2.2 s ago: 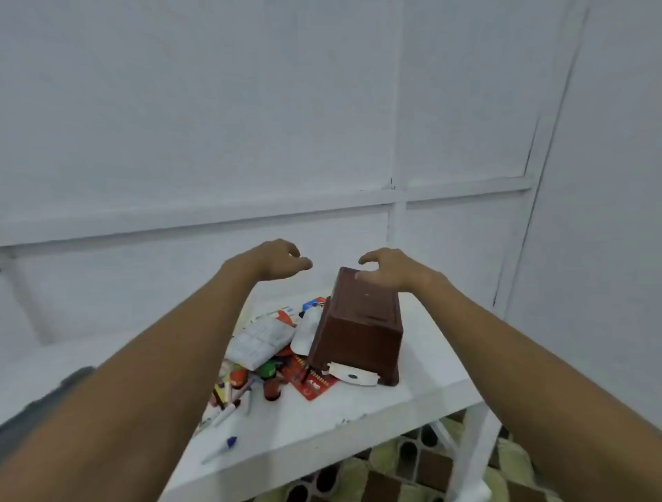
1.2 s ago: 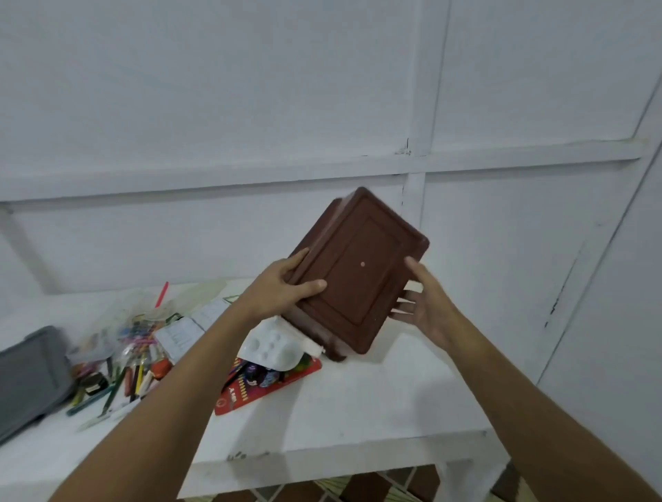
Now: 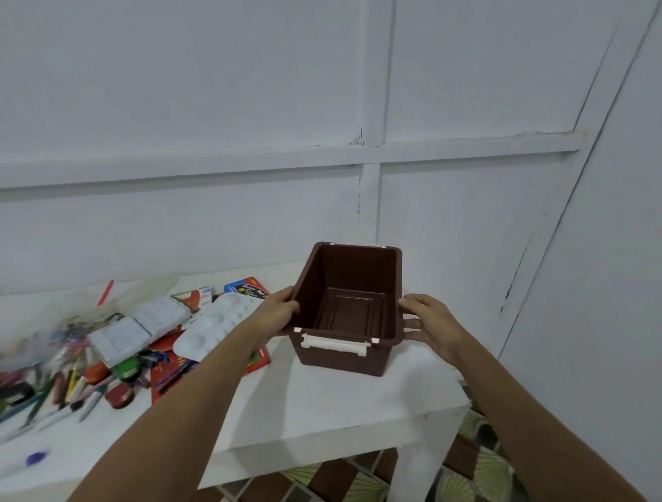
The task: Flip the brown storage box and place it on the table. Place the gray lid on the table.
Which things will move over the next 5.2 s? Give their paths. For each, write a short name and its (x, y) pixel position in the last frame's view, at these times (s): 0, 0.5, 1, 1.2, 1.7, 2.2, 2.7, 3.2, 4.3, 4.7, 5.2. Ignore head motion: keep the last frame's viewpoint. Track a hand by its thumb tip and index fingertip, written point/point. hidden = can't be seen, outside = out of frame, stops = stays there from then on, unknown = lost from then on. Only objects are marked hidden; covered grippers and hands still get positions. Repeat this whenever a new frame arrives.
brown storage box: (348, 307) (354, 310) (364, 288) (357, 289) (343, 283) (343, 277) stops
gray lid: outside outside outside outside outside outside outside outside (316, 324) (356, 383) (361, 371)
left hand: (295, 311)/(310, 294) (311, 312)/(286, 318) (312, 283)/(284, 277) (330, 301)/(294, 281) (307, 290)/(273, 280) (99, 312)/(86, 303) outside outside (217, 322)/(216, 309) (275, 389)/(271, 387) (289, 378)/(285, 381)
right hand: (399, 300)/(396, 302) (412, 276)/(436, 257) (409, 284)/(431, 266) (396, 288)/(410, 274) (375, 285)/(410, 267) (160, 303)/(178, 275) outside outside (378, 295)/(379, 268) (420, 357)/(426, 331) (407, 367)/(413, 339)

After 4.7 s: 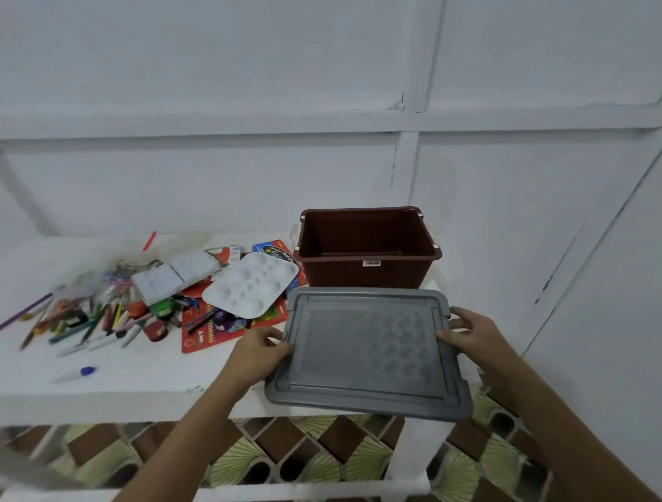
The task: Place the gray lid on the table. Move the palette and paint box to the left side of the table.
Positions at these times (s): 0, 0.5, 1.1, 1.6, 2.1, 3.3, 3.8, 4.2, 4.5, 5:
gray lid: (369, 350) (375, 339) (373, 338) (396, 337) stops
white palette with round wells: (250, 284) (250, 284) (250, 284) (252, 284) (252, 285) outside outside outside outside outside
white rectangular folding palette: (176, 275) (176, 275) (176, 275) (176, 275) (179, 276) outside outside outside outside outside
left hand: (290, 342)/(286, 340) (304, 335)/(301, 338) (295, 316)/(287, 315) (201, 279)/(192, 270) (153, 282)/(138, 278) outside outside outside outside (68, 250)/(72, 249)
right hand: (435, 331)/(445, 307) (421, 339)/(431, 314) (386, 320)/(389, 306) (266, 296)/(281, 287) (269, 298)/(280, 290) outside (13, 300)/(7, 303) (0, 302)/(21, 300) outside/(19, 303) (105, 247)/(122, 241)

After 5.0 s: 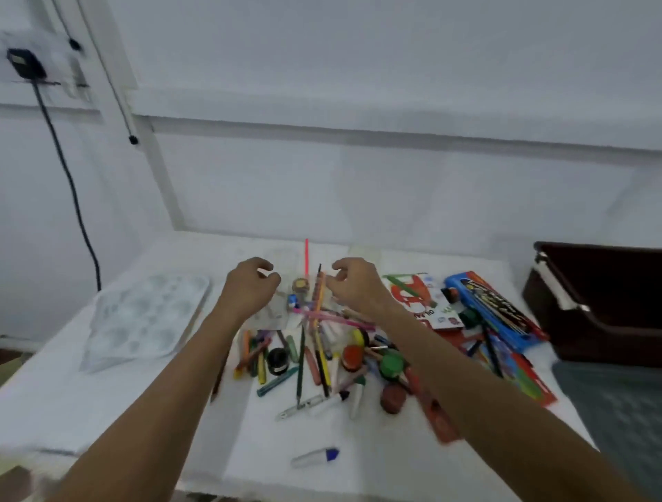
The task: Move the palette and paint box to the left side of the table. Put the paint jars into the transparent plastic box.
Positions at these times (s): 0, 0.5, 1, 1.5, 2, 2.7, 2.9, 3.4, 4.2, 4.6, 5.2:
red and white oil pastel box: (422, 304) (425, 309) (417, 298) (293, 265) (119, 298) (129, 301) stops
blue crayon box: (494, 309) (488, 303) (489, 276) (326, 250) (174, 286) (174, 289) (182, 288) stops
clear plastic bag: hidden hidden hidden hidden hidden hidden hidden hidden (288, 274) (200, 275) (190, 287)
left hand: (276, 273)/(273, 269) (425, 301)/(402, 304) (414, 295)/(403, 299) (283, 260)/(284, 262) (113, 307)/(116, 309) (127, 293)/(108, 296) (182, 275)/(175, 280) (317, 293)/(305, 302) (297, 297)/(282, 288) (194, 286)/(188, 288) (175, 301)/(165, 305)
right hand: (327, 277)/(334, 266) (502, 328)/(513, 313) (493, 312)/(511, 292) (324, 277)/(336, 264) (154, 306)/(194, 289) (178, 284)/(192, 280) (228, 284)/(233, 274) (385, 295)/(391, 291) (378, 301)/(386, 302) (379, 309)/(386, 301) (426, 373)/(422, 336)

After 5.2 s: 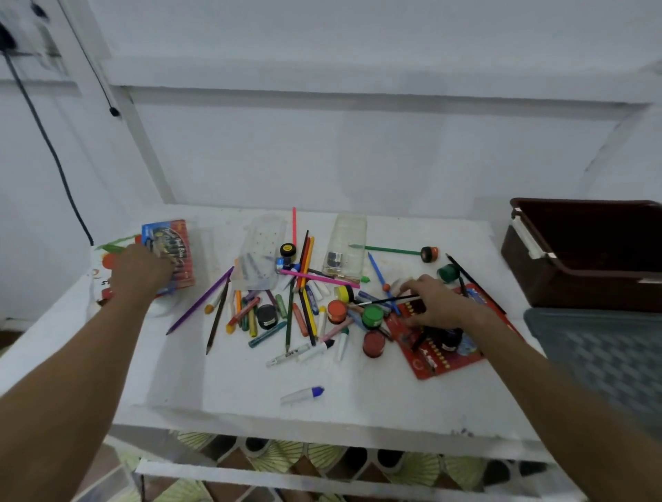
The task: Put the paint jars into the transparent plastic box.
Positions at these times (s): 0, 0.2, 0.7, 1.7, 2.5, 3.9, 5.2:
clear plastic bag: (176, 254) (175, 253) (177, 254) (176, 255) (143, 262) (123, 293) (123, 293)
red colored pencil box: (450, 333) (450, 333) (445, 334) (422, 261) (232, 236) (194, 257) (194, 257)
transparent plastic box: (260, 253) (260, 253) (260, 253) (260, 253) hidden (258, 251) (448, 365)
left hand: (162, 266)/(152, 271) (165, 257)/(152, 264) (171, 261)/(153, 270) (151, 267)/(150, 271) (105, 271)/(108, 280) (237, 271)/(235, 271) (415, 396)/(390, 315)
right hand: (401, 322)/(399, 291) (404, 323)/(416, 297) (416, 306)/(414, 297) (415, 238)/(412, 234) (242, 188)/(247, 191) (270, 263)/(288, 276) (504, 406)/(493, 339)

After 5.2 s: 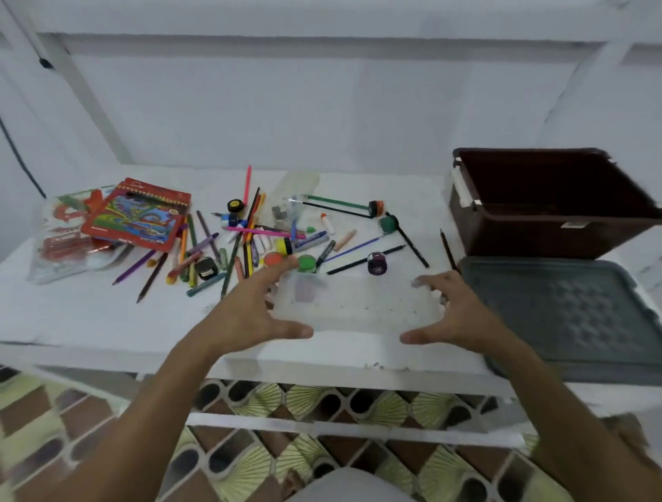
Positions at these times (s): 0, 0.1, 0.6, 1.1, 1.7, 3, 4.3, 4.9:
transparent plastic box: (355, 303) (355, 322) (355, 329) stops
red paint jar: (305, 289) (305, 289) (305, 289) (305, 289) (306, 285) (295, 310) (290, 304) (290, 304)
white paint jar: (473, 324) (473, 324) (473, 324) (473, 324) (474, 319) (317, 310) (311, 306) (311, 306)
orange paint jar: (273, 261) (273, 261) (273, 261) (273, 261) (273, 261) (273, 261) (272, 261) (269, 248)
left hand: (313, 329)/(303, 259) (312, 350)/(300, 282) (314, 353)/(304, 291) (304, 297)/(291, 270) (311, 283)/(298, 294) (301, 319)/(297, 312) (277, 257)/(270, 256) (278, 244)/(264, 249)
right hand: (403, 339)/(409, 282) (406, 358)/(409, 296) (397, 364)/(417, 298) (434, 339)/(455, 286) (459, 320)/(475, 298) (317, 318)/(317, 301) (309, 282)/(319, 260) (304, 268)/(306, 251)

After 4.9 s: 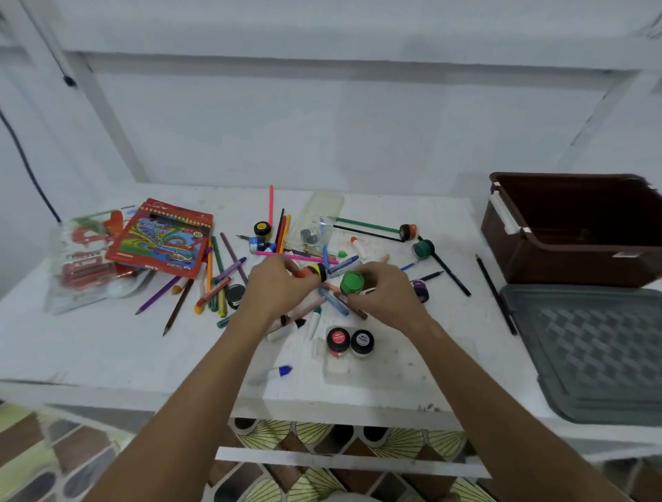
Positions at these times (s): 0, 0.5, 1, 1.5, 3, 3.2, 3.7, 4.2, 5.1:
orange paint jar: (306, 275) (327, 323) (335, 357) (336, 363) (334, 364) (334, 364) hidden hidden hidden
green paint jar: (353, 283) (367, 344) (363, 359) (363, 366) (360, 365) (360, 365) hidden hidden hidden
black paint jar: (236, 296) (236, 296) (236, 296) (236, 296) (278, 272) (330, 283) (391, 339) (387, 342) (387, 343)
yellow paint jar: (318, 271) (318, 271) (318, 271) (318, 271) (337, 269) (375, 290) (413, 341) stops
left hand: (318, 272)/(301, 277) (337, 332)/(323, 316) (351, 371)/(345, 340) (348, 374)/(342, 341) (288, 276)/(276, 257) (340, 291)/(339, 271) (402, 355)/(398, 322) (395, 351)/(393, 325) (398, 347)/(393, 336)
right hand: (347, 298)/(348, 280) (366, 362)/(359, 326) (359, 379)/(361, 341) (359, 374)/(361, 341) (337, 279)/(338, 270) (371, 300)/(368, 276) (410, 351)/(409, 320) (410, 355)/(405, 330) (408, 353)/(408, 334)

